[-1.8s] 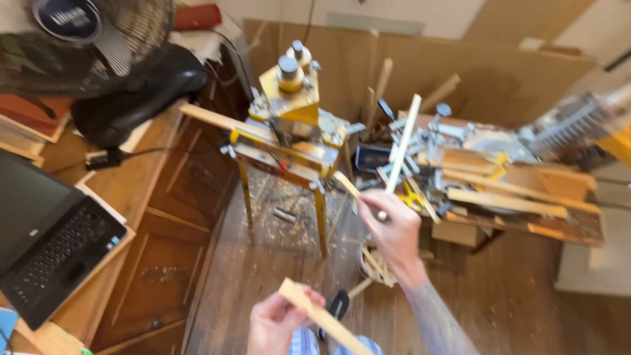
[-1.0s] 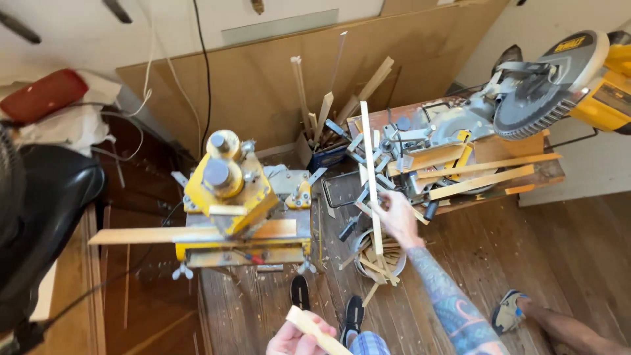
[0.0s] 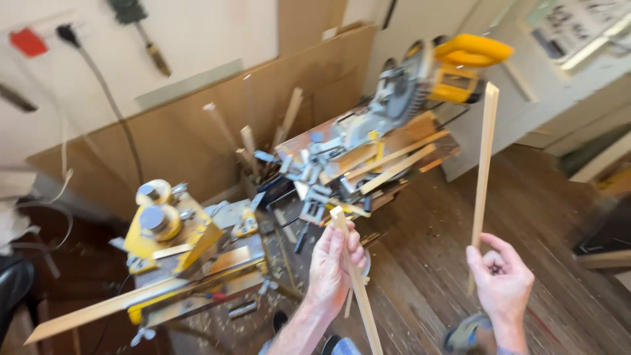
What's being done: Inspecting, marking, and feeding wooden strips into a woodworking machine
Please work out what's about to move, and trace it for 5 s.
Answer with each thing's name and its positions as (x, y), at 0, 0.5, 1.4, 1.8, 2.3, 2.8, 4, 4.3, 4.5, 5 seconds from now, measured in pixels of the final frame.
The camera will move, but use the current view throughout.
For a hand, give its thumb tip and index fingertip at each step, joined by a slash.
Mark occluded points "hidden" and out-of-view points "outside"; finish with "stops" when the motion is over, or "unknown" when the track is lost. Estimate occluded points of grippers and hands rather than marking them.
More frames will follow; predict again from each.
longer pale wooden strip: (359, 286) (452, 336) outside outside outside outside (333, 320) (312, 314) (300, 314) (288, 312)
shorter pale wooden strip: (482, 187) outside outside outside (432, 354) (387, 339) (310, 314) (289, 307) (276, 308) (265, 308)
left hand: (340, 231)/(353, 228) (434, 260)/(444, 234) (451, 276)/(474, 289) (493, 296)/(486, 276) (470, 326)/(468, 289) (405, 328)/(382, 288) (303, 309)/(313, 302) (281, 300)/(293, 295) (268, 296)/(282, 291) (255, 294)/(271, 292)
right hand: (473, 248)/(482, 236) outside outside outside outside/(438, 337) outside/(401, 340) (336, 346)/(348, 315) (322, 340)/(335, 313) (311, 342)/(325, 314) (299, 344)/(312, 314)

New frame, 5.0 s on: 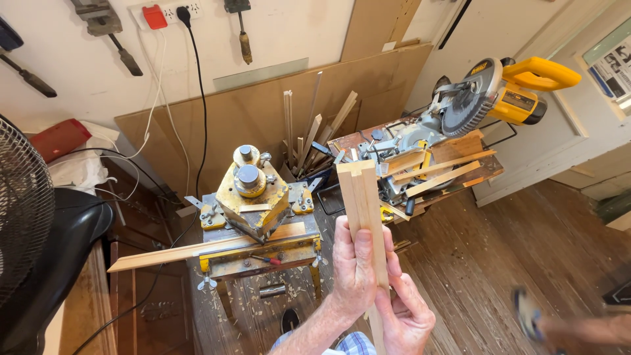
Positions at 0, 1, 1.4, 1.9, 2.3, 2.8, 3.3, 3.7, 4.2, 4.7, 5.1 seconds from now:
longer pale wooden strip: (378, 258) (380, 259) (380, 246) (386, 227) (391, 204) (411, 193) (413, 201) (419, 194) (425, 197) (393, 210) (382, 198)
shorter pale wooden strip: (361, 250) (366, 252) (367, 239) (370, 224) (378, 202) (398, 186) (399, 195) (407, 189) (413, 192) (380, 204) (372, 196)
left hand: (366, 231)/(371, 236) (377, 239)/(380, 242) (377, 227)/(378, 233) (375, 203)/(372, 208) (375, 184)/(375, 181) (390, 186)/(375, 172) (391, 188)/(378, 178) (400, 181)/(400, 180) (411, 182)/(413, 184) (375, 185)/(373, 181) (372, 186)/(372, 186)
right hand: (376, 293)/(391, 268) (367, 198)/(361, 170) (368, 189)/(369, 166) (439, 159)/(443, 159) (412, 182)/(411, 176) (401, 136)/(405, 119) (402, 144)/(405, 125) (411, 138)/(416, 124) (423, 150)/(424, 134) (399, 227)/(394, 207) (376, 220)/(374, 217)

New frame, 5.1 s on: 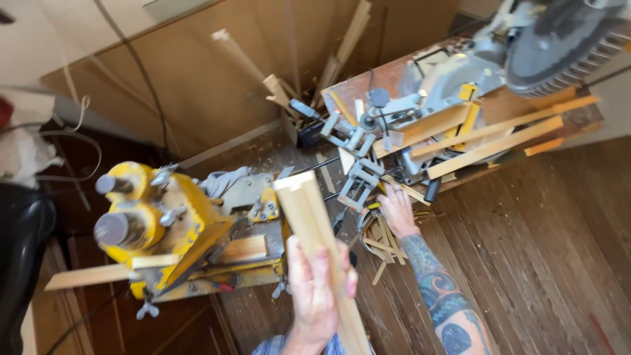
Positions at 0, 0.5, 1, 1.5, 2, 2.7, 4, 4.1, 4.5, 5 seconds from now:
longer pale wooden strip: (337, 271) (354, 323) outside outside outside outside outside outside outside outside
shorter pale wooden strip: (319, 266) (333, 313) outside outside outside outside outside outside outside outside
yellow spring clamp: (379, 200) (489, 271) hidden hidden hidden outside hidden hidden hidden hidden
left hand: (320, 249)/(327, 239) (343, 293)/(356, 289) outside outside outside outside outside outside outside outside
right hand: (381, 205)/(379, 200) (536, 252)/(498, 195) unknown

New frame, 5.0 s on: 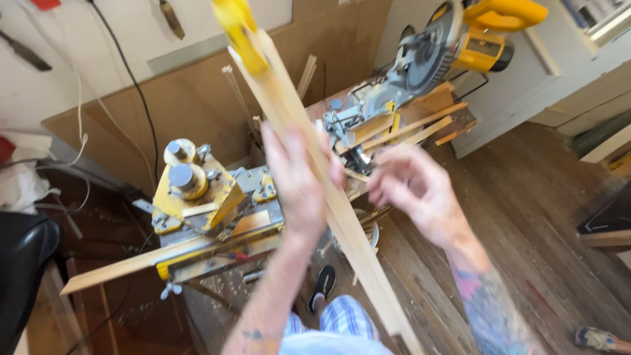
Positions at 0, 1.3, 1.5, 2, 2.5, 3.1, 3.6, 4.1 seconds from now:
longer pale wooden strip: (345, 222) (293, 235) (307, 222) (345, 236) (390, 268) (390, 282) (378, 278) (359, 280)
shorter pale wooden strip: (315, 192) (148, 196) (211, 191) (299, 224) (279, 286) (286, 316) (274, 323) (247, 325)
yellow spring clamp: (240, 32) outside outside (99, 124) (122, 282) (160, 324) (144, 339) (98, 351)
left hand: (288, 128)/(302, 120) (3, 131)/(26, 132) (86, 117)/(108, 119) (206, 182)/(201, 174) (371, 283)/(399, 272) (391, 304)/(411, 286) (370, 304)/(395, 281) (347, 299)/(367, 280)
right hand: (384, 183)/(374, 159) (325, 276)/(332, 254) (351, 272)/(358, 248) (413, 288)/(420, 268) (416, 291)/(412, 270) (422, 301)/(418, 284) (412, 295)/(409, 274) (389, 285)/(381, 271)

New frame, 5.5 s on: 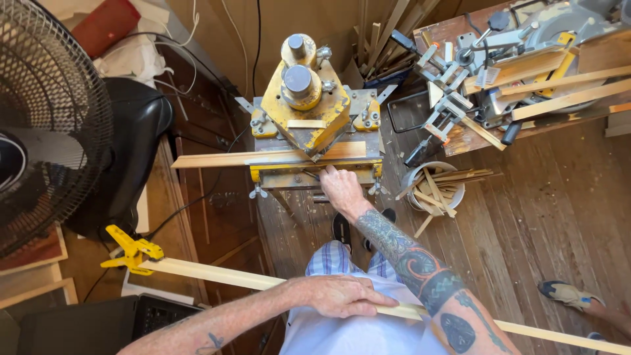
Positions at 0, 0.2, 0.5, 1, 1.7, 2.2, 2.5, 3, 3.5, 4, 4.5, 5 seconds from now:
longer pale wooden strip: (385, 307) (384, 312) (409, 308) (479, 333) (464, 320) (465, 320) (465, 319) (464, 315) (463, 313) (465, 311) (450, 301) (399, 300)
shorter pale wooden strip: (281, 287) (281, 286) (281, 288) (342, 312) (325, 313) (325, 312) (324, 312) (323, 309) (320, 304) (321, 299) (307, 292) (308, 280)
yellow spring clamp: (132, 252) (134, 250) (171, 263) (348, 331) (306, 354) outside outside (290, 351) (285, 340) (288, 338) (252, 307) (174, 232)
red and blue handled knife: (317, 177) (316, 177) (417, 226) outside outside outside outside outside outside outside outside hidden
left hand: (375, 311)/(397, 305) (374, 314)/(396, 308) (379, 314)/(403, 305) (420, 339)/(454, 327) (415, 335)/(458, 321) (414, 335)/(456, 320) (415, 335)/(457, 321) (412, 330)/(455, 315) (408, 326)/(450, 313) (408, 324)/(449, 310) (402, 314)/(438, 300) (412, 318)/(428, 311)
right hand: (330, 179)/(330, 183) (327, 178)/(330, 184) (420, 237)/(416, 226) outside outside/(533, 354) outside/(523, 350) outside/(523, 349) (521, 351)/(516, 343) (520, 348)/(513, 341) (523, 347)/(514, 342) (576, 345)/(560, 337) (334, 188)/(330, 187)

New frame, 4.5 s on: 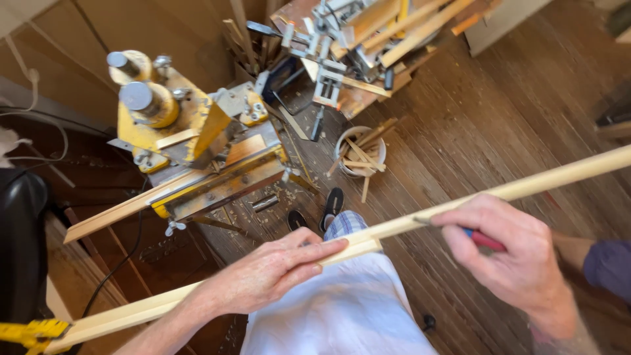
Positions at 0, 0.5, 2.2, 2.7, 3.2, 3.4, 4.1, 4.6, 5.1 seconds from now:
longer pale wooden strip: (355, 237) (340, 260) (394, 261) (420, 234) (445, 209) (419, 204) (368, 211) (313, 250) (310, 255)
shorter pale wooden strip: (217, 294) (252, 284) (337, 267) (385, 246) (432, 226) (382, 229) (274, 272) (426, 166) (341, 63)
yellow spring clamp: (34, 333) (72, 305) (343, 89) (352, 106) (351, 94) (356, 90) stops
red and blue handled knife: (467, 234) hidden (238, 183) stops
left hand: (318, 269)/(347, 242) (355, 270)/(368, 258) (435, 271)/(438, 263) unknown
right hand: (448, 222)/(435, 221) (246, 187)/(241, 187) (331, 58)/(318, 46) (358, 121)/(349, 104) (360, 103)/(353, 95) (361, 108)/(353, 103) (383, 205)/(371, 204) (523, 132)/(508, 125) (392, 109)/(392, 100)

